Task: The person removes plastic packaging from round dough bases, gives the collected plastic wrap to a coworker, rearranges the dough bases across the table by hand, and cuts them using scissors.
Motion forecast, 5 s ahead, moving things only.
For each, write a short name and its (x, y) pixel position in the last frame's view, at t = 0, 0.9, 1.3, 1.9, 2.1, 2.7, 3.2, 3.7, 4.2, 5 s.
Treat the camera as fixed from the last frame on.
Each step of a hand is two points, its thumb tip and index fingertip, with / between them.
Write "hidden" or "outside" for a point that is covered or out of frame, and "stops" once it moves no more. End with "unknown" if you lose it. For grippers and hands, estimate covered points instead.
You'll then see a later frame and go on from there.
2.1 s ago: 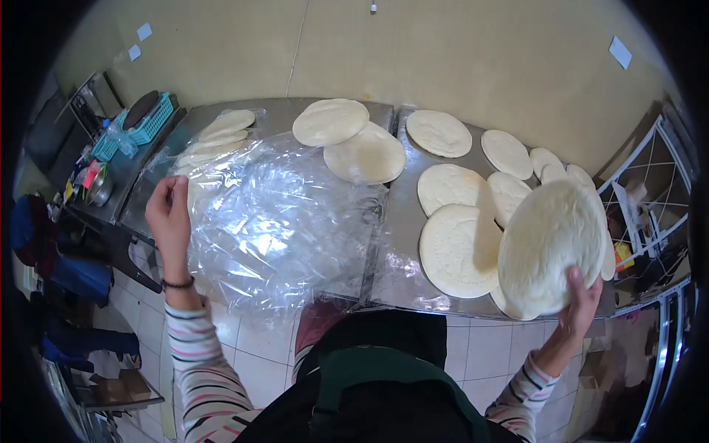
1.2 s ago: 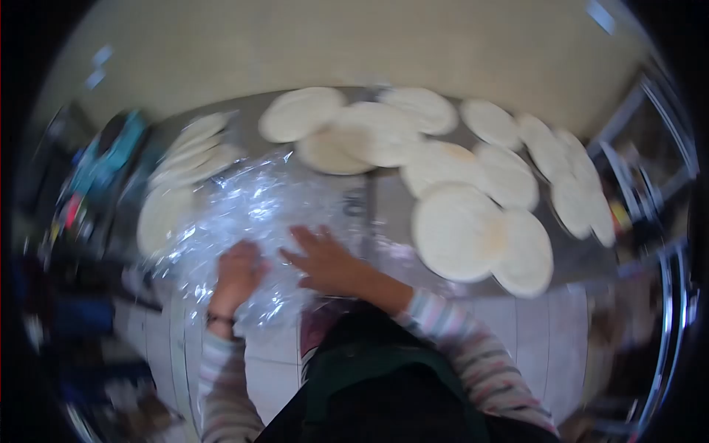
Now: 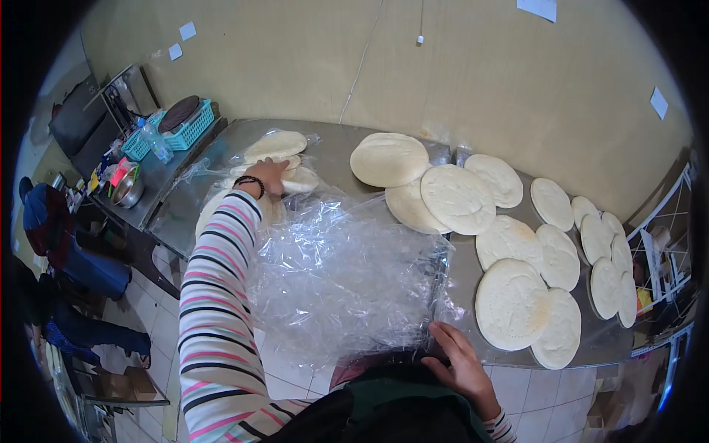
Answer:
round dough base: (288, 179) (539, 287) (597, 350) (584, 356) (554, 340) (520, 331) (519, 331) (520, 332) (547, 338) (524, 339)
clear plastic wrapper: (290, 181) (528, 279) (592, 344) (570, 351) (539, 329) (504, 330) (508, 332) (507, 334) (530, 335) (515, 330)
left hand: (275, 193)/(283, 164) (476, 315)/(501, 313) (566, 327)/(590, 320) (558, 327)/(556, 303) (512, 330)/(504, 301) (519, 331)/(528, 306) (520, 331)/(528, 305) (522, 331)/(527, 306) (519, 373)/(522, 364) (504, 310)/(497, 288)
right hand: (426, 361)/(434, 327) (577, 317)/(544, 281) (586, 394)/(597, 364) (587, 383)/(597, 367) (574, 349)/(576, 341) (555, 333)/(558, 323) (561, 353)/(563, 345) (532, 386)/(531, 381) (534, 386)/(537, 383) (516, 338)/(525, 319)

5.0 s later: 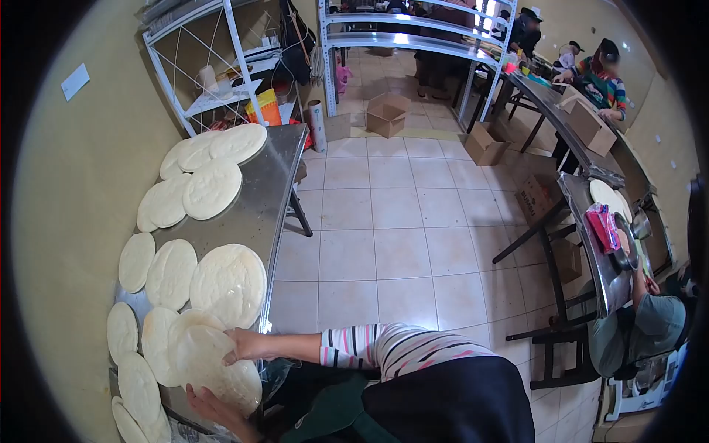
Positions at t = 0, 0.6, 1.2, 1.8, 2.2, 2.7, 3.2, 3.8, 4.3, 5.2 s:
round dough base: (219, 369) (237, 390) (209, 291) outside stops
round dough base: hidden hidden hidden hidden hidden hidden (125, 403) (240, 345) stops
clear plastic wrapper: (224, 360) (230, 396) outside outside hidden hidden hidden hidden hidden hidden
clear plastic wrapper: hidden hidden hidden hidden hidden hidden (122, 404) (245, 343) (244, 340) (252, 338)
left hand: (199, 390)/(187, 386) outside/(183, 432) unknown
right hand: (228, 364)/(213, 346) (268, 394)/(237, 374) (210, 338)/(196, 309) outside outside unknown

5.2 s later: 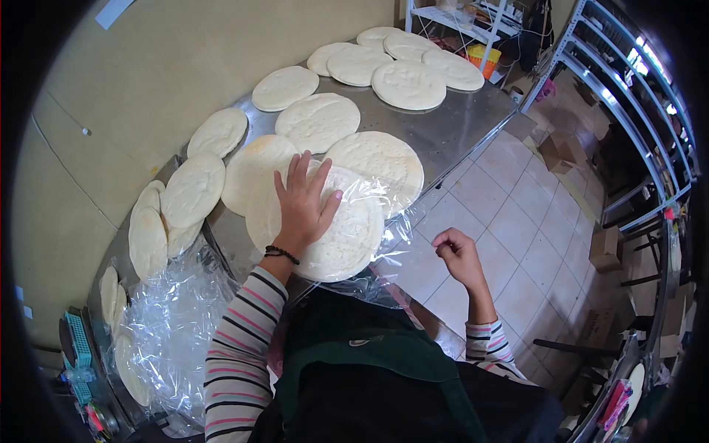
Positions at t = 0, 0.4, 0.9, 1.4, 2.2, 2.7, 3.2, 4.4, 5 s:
round dough base: (328, 224) (322, 219) (328, 218) (343, 218) (249, 99) (171, 176) stops
round dough base: (113, 317) (113, 317) (113, 317) (113, 317) (113, 317) (113, 317) (112, 316) (313, 201) (324, 215)
clear plastic wrapper: (346, 226) (336, 222) (330, 224) (320, 231) (173, 325) (163, 338) hidden hidden hidden
clear plastic wrapper: (112, 319) (112, 319) (112, 319) (112, 319) (112, 319) (112, 319) (113, 316) (319, 207) (330, 221)
left hand: (341, 195)/(330, 165) (377, 250)/(368, 241) (350, 240)/(338, 225) (212, 254)/(217, 239) (116, 357)/(129, 364) (106, 352)/(111, 357) (103, 330)/(105, 328) (214, 172)/(211, 160) (338, 183)/(339, 156)
right hand: (438, 250)/(431, 248) (409, 247)/(406, 248) (380, 229)/(376, 218) (354, 279)/(348, 229) (195, 187)/(185, 145) (209, 352)/(182, 339) (188, 359)/(161, 344) (344, 156)/(339, 142) (389, 199)/(391, 196)

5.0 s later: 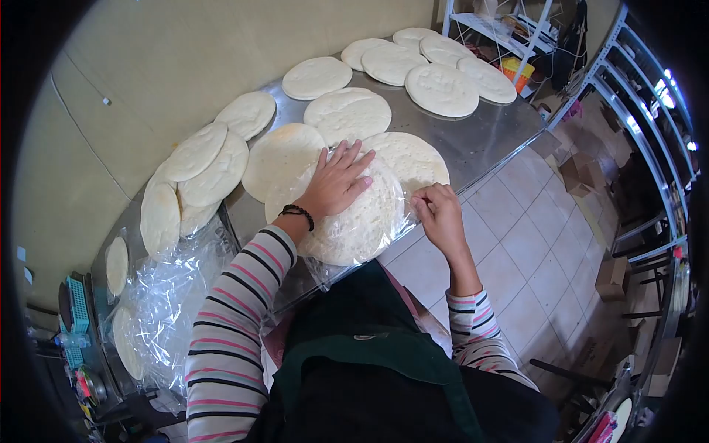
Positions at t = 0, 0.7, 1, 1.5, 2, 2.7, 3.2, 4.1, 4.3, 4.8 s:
round dough base: (349, 210) (357, 199) (331, 192) (329, 180) (325, 178) (316, 178) (307, 156) (339, 92) (197, 90) (185, 182)
clear plastic wrapper: (354, 217) (368, 209) (358, 212) (362, 201) (361, 198) (340, 186) (361, 181) (168, 300) (175, 298) (162, 317)
left hand: (368, 181)/(371, 154) (362, 179)/(371, 153) (357, 162)/(362, 140) (359, 238)/(365, 215) (358, 224)/(349, 222) (313, 146)/(312, 147) (288, 104)/(318, 113) (102, 303)/(106, 314) (133, 303)/(129, 310) (134, 314)/(133, 317)
right hand: (417, 204)/(419, 200) (366, 252)/(363, 237) (386, 273)/(387, 271) (384, 265)/(388, 257) (393, 253)/(408, 225) (369, 219)/(374, 200) (392, 222)/(392, 192) (334, 129)/(337, 101) (193, 144)/(162, 130) (214, 325)/(186, 296)

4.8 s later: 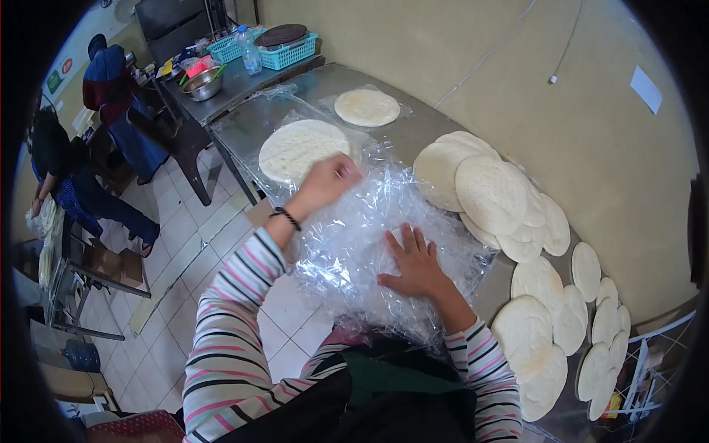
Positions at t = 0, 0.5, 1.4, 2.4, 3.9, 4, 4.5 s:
round dough base: (304, 152) (304, 152) (354, 73) (525, 357) hidden (522, 355) (521, 355)
plastic-wrapped dough base: hidden hidden (346, 99) (498, 382) stops
clear plastic wrapper: (304, 152) (304, 152) (360, 73) (532, 366) hidden (528, 366) (524, 366)
left hand: (352, 170)/(342, 165) (284, 158)/(289, 168) (336, 64)/(334, 43) (539, 351)/(565, 328) unknown
right hand: (377, 282)/(391, 234) (389, 270)/(400, 225) (497, 331)/(524, 301) (573, 392)/(585, 383) (574, 420)/(572, 414) (574, 428)/(574, 422) (525, 416)/(524, 413)

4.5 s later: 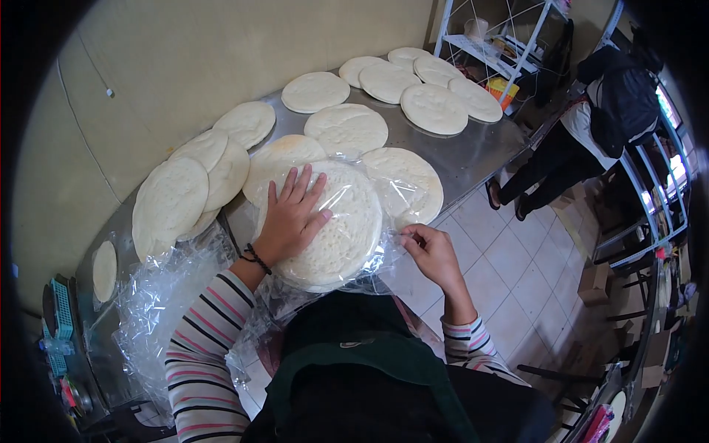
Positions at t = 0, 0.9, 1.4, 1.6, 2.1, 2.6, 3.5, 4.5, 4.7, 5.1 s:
round dough base: (326, 223) (344, 209) (291, 244) (276, 171) (131, 222) stops
plastic-wrapped dough base: (104, 271) (104, 271) (104, 271) (104, 271) (104, 271) (105, 271) (75, 210) (328, 203) (327, 207) (330, 208)
clear plastic wrapper: (341, 221) (320, 222) (213, 289) (157, 302) (158, 337) hidden hidden hidden hidden hidden
left hand: (326, 216)/(322, 178) (266, 176)/(276, 176) (127, 288)/(133, 283) (111, 338)/(115, 336) (129, 363)/(110, 358) (102, 293)/(97, 292) (26, 221)/(33, 216) (309, 198)/(313, 176) (335, 185)/(342, 160) (344, 183)/(348, 158)
right hand: (408, 235)/(408, 232) (374, 228)/(382, 189) (297, 271)/(300, 212) (270, 198)/(270, 169) (133, 340)/(96, 318) (208, 356)/(172, 336) (182, 339)/(167, 330) (353, 149)/(351, 152) (387, 182)/(388, 182) (441, 193)/(435, 205)

